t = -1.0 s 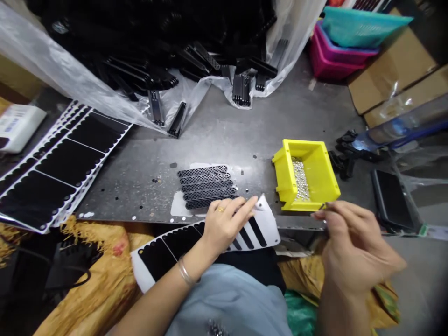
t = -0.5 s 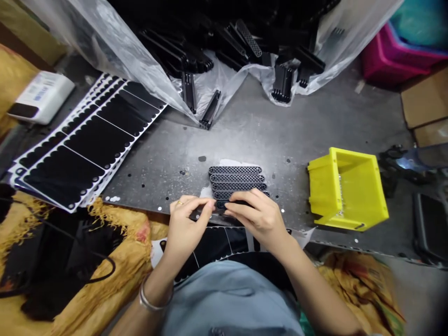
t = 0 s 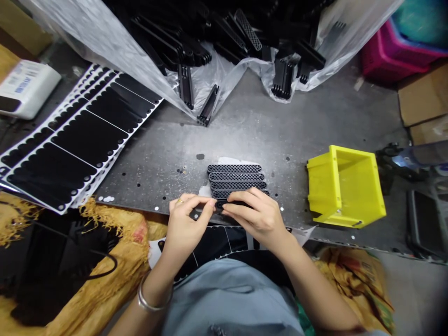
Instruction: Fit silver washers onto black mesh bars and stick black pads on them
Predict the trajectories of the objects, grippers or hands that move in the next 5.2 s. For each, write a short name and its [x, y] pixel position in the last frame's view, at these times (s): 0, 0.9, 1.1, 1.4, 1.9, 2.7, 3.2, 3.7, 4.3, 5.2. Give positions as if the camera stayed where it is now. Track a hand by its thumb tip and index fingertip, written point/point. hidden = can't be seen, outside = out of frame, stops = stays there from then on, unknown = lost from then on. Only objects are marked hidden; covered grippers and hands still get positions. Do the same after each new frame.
white backing sheet of black pads: [227, 243] [227, 243] [227, 243] [216, 244] [215, 239] [222, 240] [222, 240] [240, 247] [223, 232] [222, 229]
black adhesive pad strip: [220, 205] [249, 201] [238, 206] stops
black adhesive pad strip: [288, 238] [288, 238] [288, 238] [305, 250] [350, 226] [219, 196] [236, 194] [239, 193] stops
black adhesive pad strip: [265, 239] [265, 239] [265, 239] [265, 239] [265, 239] [265, 239] [265, 239] [265, 239] [318, 219] [233, 187]
left hand: [212, 202]/[214, 207] [218, 207]/[220, 201] [220, 209]/[226, 208] [289, 237]/[291, 241] [261, 211]/[278, 202] [211, 193]/[212, 198] [212, 191]/[208, 199] [272, 237]/[277, 230] [262, 224]/[269, 216] [210, 183]/[208, 192]
right hand: [226, 212]/[224, 208] [318, 215]/[319, 202] [311, 238]/[306, 223] [308, 245]/[303, 236] [346, 234]/[362, 220] [224, 200]/[219, 197] [260, 194]/[256, 194] [301, 237]/[290, 232] [325, 230]/[340, 212] [256, 186]/[248, 183]

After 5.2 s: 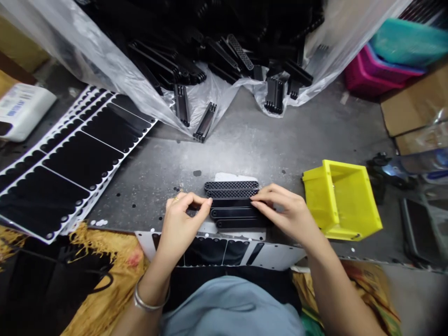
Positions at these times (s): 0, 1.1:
white backing sheet of black pads: [223, 251] [256, 256]
black adhesive pad strip: [255, 252] [276, 273]
left hand: [208, 201]/[206, 210] [259, 244]/[264, 240]
right hand: [254, 204]/[247, 201] [309, 284]/[312, 284]

